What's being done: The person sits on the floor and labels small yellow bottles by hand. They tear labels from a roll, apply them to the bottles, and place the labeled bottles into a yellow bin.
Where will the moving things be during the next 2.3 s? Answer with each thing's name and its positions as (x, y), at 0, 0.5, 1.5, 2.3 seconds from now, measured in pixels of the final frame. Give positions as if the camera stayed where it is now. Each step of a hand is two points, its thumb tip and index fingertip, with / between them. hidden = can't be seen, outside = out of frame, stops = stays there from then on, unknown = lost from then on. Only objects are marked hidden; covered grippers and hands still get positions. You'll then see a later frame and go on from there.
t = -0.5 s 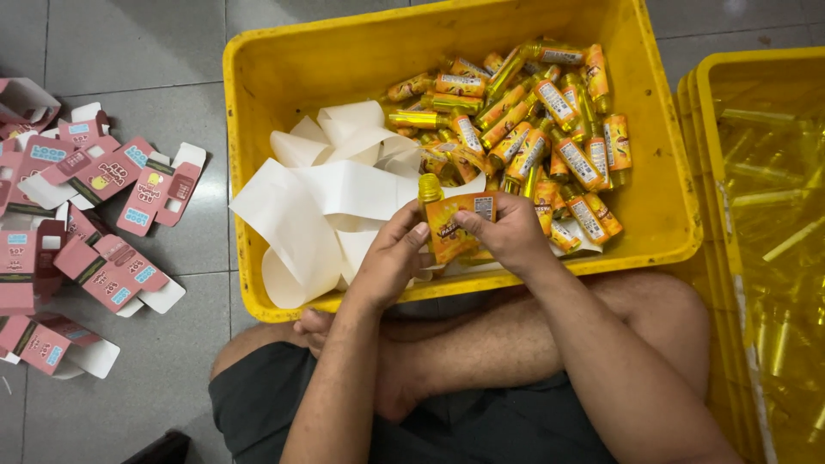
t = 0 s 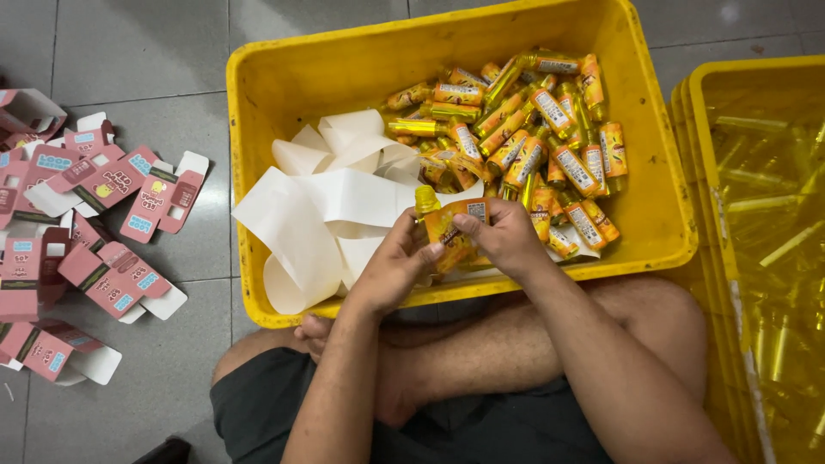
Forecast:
left hand: (438, 245)/(439, 210) (401, 215)/(409, 206) (442, 254)/(439, 216) (444, 251)/(438, 210)

